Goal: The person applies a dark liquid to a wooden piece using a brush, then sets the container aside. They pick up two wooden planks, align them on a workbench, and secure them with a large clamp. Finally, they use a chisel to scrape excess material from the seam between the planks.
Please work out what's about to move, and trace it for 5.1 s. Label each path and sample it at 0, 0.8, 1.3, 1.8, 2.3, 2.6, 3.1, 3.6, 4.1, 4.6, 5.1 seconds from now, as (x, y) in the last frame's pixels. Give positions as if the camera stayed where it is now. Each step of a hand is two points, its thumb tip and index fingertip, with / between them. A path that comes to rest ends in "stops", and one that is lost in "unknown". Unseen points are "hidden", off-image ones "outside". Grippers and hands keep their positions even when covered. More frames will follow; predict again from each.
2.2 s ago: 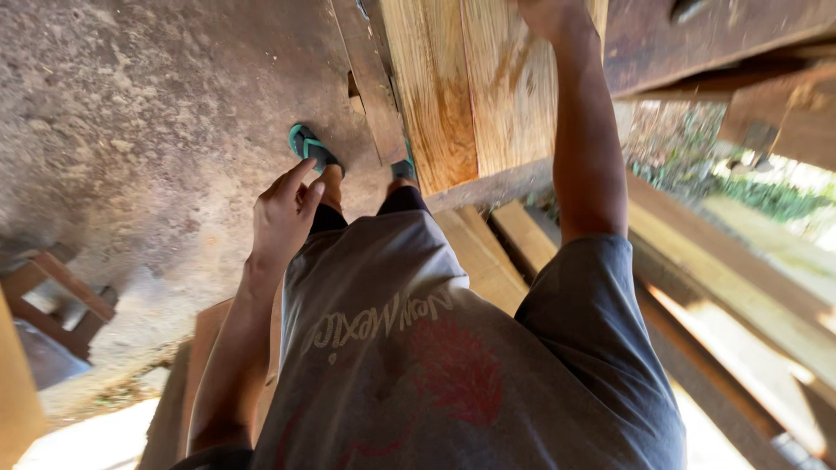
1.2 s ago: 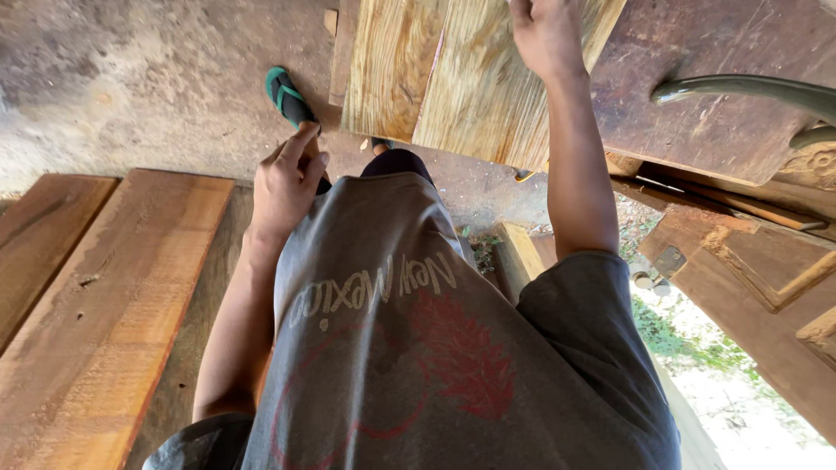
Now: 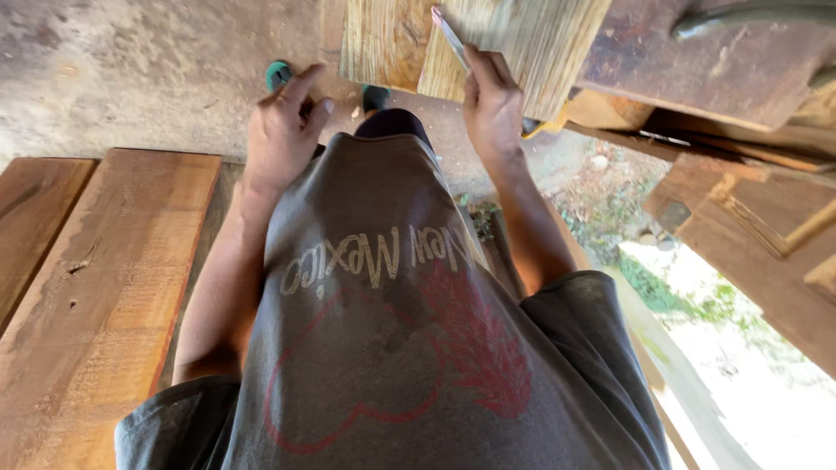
metal putty knife with dark handle: (464, 59) (470, 55) (451, 100) (460, 94) (516, 70) (487, 81) (517, 96) (532, 131) (480, 149) (417, 207) (434, 197)
left hand: (330, 109)/(321, 74) (292, 98)/(278, 61) (316, 87)/(304, 53) (327, 94)/(319, 60) (340, 100)/(333, 68) (348, 102)/(344, 68) (359, 108)/(359, 73) (354, 107)/(358, 74) (370, 110)/(374, 73) (446, 133)/(482, 116) (431, 122)/(491, 122)
right hand: (474, 75)/(468, 57) (473, 65)/(453, 48) (452, 106)/(438, 92) (468, 87)/(449, 71) (512, 73)/(496, 70) (500, 88)/(488, 82) (522, 101)/(508, 83) (542, 127)/(536, 113) (484, 150)/(484, 141) (421, 209)/(430, 201) (435, 202)/(443, 203)

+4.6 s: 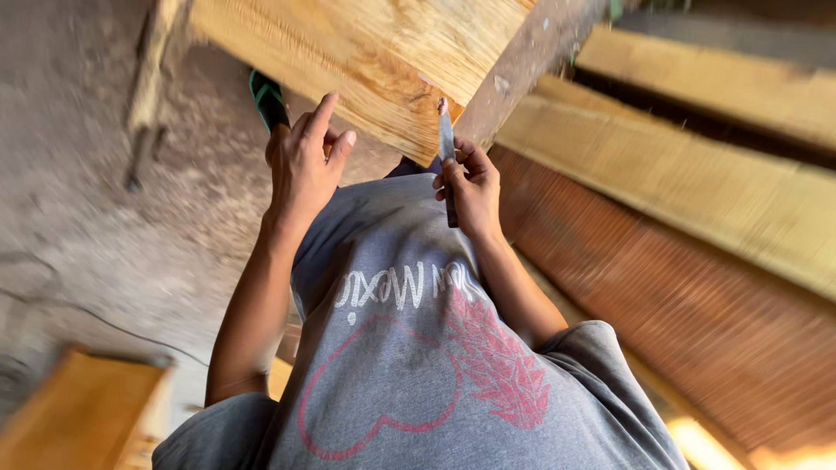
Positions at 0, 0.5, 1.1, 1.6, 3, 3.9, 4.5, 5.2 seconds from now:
metal putty knife with dark handle: (447, 159) (457, 120) (431, 87) (439, 82) (435, 42) (428, 51) (419, 48) (410, 45)
left hand: (352, 137)/(332, 96) (364, 128)/(365, 56) (358, 123)/(355, 46) (351, 117)/(349, 46) (343, 89)/(343, 17) (335, 86)/(335, 11) (331, 81)/(327, 3) (323, 78)/(323, 1)
right hand: (447, 157)/(445, 141) (461, 121)/(469, 107) (428, 93)/(440, 81) (435, 88)/(441, 77) (419, 51)/(429, 39) (416, 54)/(427, 38) (412, 48)/(421, 34) (407, 53)/(417, 38)

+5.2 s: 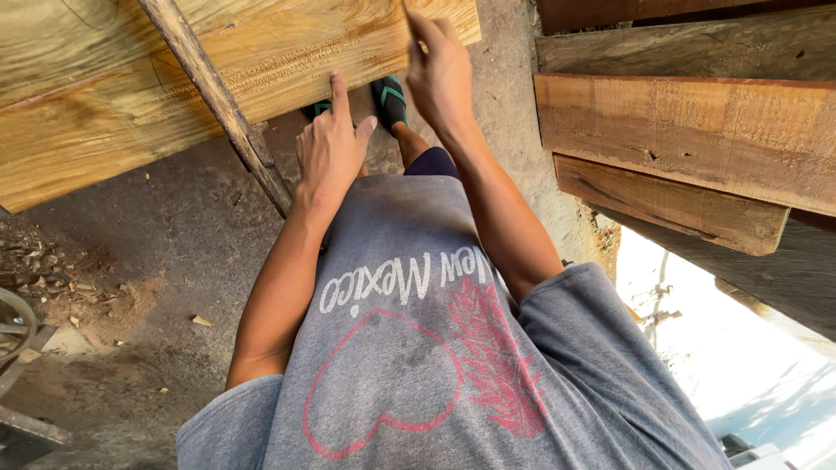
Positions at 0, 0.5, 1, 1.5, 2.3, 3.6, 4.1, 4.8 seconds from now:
metal putty knife with dark handle: (414, 26) (433, 14) (456, 1) (413, 4) (117, 29) outside outside outside
left hand: (373, 121)/(329, 67) (366, 124)/(320, 74) (365, 123)/(323, 73) (357, 133)/(319, 88) (175, 276)/(165, 273) outside outside outside
right hand: (417, 35)/(415, 12) (435, 31)/outside (447, 17)/outside (426, 9)/outside (117, 35)/(97, 5) outside outside outside

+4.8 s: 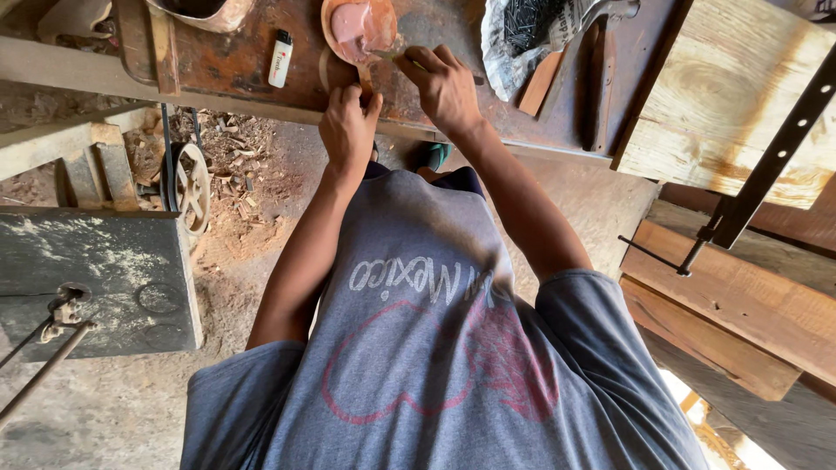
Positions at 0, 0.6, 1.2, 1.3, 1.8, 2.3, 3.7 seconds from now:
metal putty knife with dark handle: (418, 64) (625, 126) (557, 95) (546, 89) (546, 78) (561, 56) hidden
left hand: (380, 96)/(361, 97) (341, 136)/(326, 113) (469, 154)/(458, 123) (469, 149)/(456, 117) (468, 142)/(465, 120) (459, 136)/(462, 117) (459, 133)/(460, 118)
right hand: (424, 75)/(401, 57) (619, 134)/(614, 116) (547, 96)/(540, 94) (537, 88)/(530, 87) (537, 71)/(520, 79) (549, 50)/(517, 65) unknown

